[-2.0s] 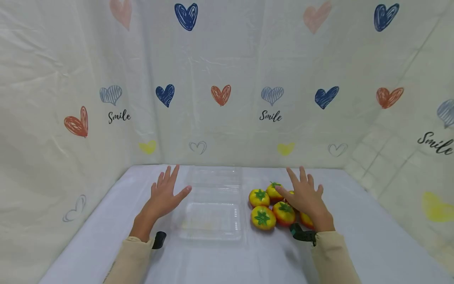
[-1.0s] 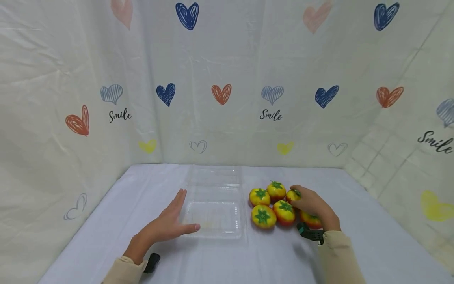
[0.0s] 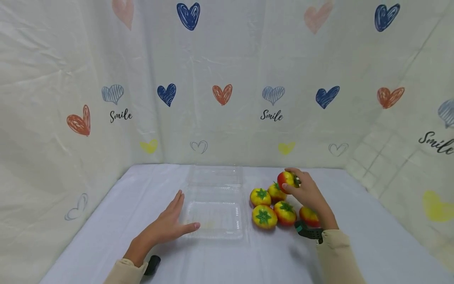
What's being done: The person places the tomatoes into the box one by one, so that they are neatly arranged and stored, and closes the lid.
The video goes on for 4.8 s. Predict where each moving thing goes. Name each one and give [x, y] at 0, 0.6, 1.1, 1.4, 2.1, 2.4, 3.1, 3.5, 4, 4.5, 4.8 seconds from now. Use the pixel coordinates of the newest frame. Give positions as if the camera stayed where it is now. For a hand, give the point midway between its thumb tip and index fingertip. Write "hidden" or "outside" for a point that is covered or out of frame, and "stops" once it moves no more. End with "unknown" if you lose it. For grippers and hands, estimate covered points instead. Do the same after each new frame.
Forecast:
red and yellow tomato: [287, 181] [249, 181] [214, 191] [202, 196] [195, 200] stops
right hand: [291, 178] [253, 178] [218, 190] [206, 195] [198, 200] [198, 200] [207, 194] [229, 190] [262, 187] [296, 188] [305, 196]

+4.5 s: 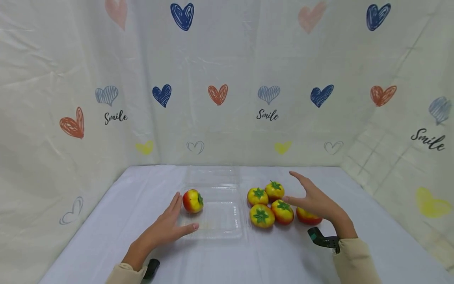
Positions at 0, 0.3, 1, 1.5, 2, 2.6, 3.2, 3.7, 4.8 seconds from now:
red and yellow tomato: [309, 215] [309, 215] [307, 213] [307, 208] [299, 197] [266, 191] [242, 193] [218, 198] [196, 216]
right hand: [293, 186] [302, 194] [310, 215] [310, 211] [301, 199] [270, 192] [246, 192] [221, 197] [200, 213]

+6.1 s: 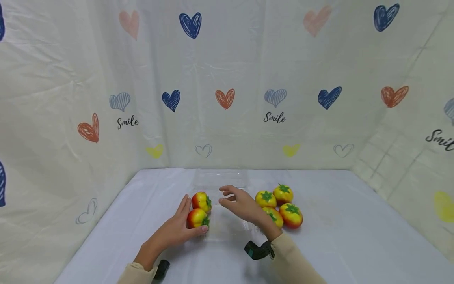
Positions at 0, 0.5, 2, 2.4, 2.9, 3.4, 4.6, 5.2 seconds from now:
red and yellow tomato: [282, 195] [282, 195] [281, 194] [281, 193] [284, 192] [288, 182] [237, 188] [221, 200]
right hand: [224, 197] [251, 182] [284, 195] [284, 195] [291, 193] [294, 178] [243, 186] [227, 200]

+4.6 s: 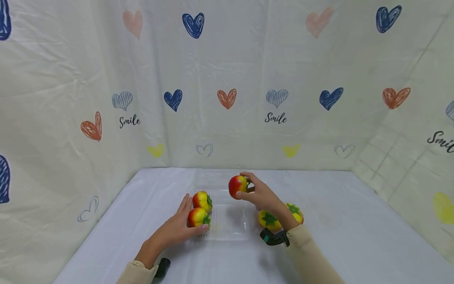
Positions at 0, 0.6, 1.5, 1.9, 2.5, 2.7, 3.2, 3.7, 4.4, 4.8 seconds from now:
red and yellow tomato: [238, 187] [222, 199] [220, 201] [220, 201] [222, 210] [222, 210] [222, 210] [222, 210] [222, 210] [225, 219]
right hand: [244, 186] [228, 199] [227, 201] [228, 198] [238, 189] [245, 186] [261, 184] [276, 188] [250, 196] [236, 215]

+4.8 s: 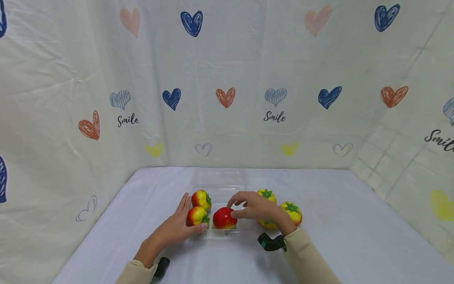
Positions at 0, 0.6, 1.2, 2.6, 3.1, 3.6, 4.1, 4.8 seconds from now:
red and yellow tomato: [225, 219] [220, 211] [219, 209] [219, 199] stops
right hand: [235, 214] [227, 214] [223, 212] [224, 197] [224, 199] [227, 196] [240, 188] [280, 194]

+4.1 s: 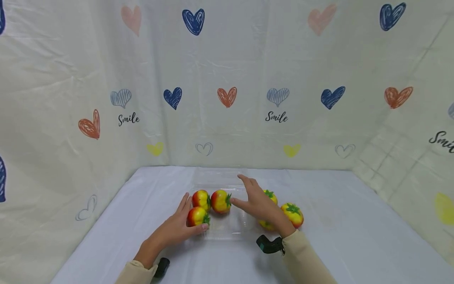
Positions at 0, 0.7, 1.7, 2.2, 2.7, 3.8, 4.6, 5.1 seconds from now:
red and yellow tomato: [292, 215] [292, 215] [292, 214] [292, 195] [275, 189] [225, 216] [219, 220] [219, 219]
right hand: [241, 188] [281, 195] [294, 213] [292, 196] [274, 189] [226, 216] [220, 219] [221, 218]

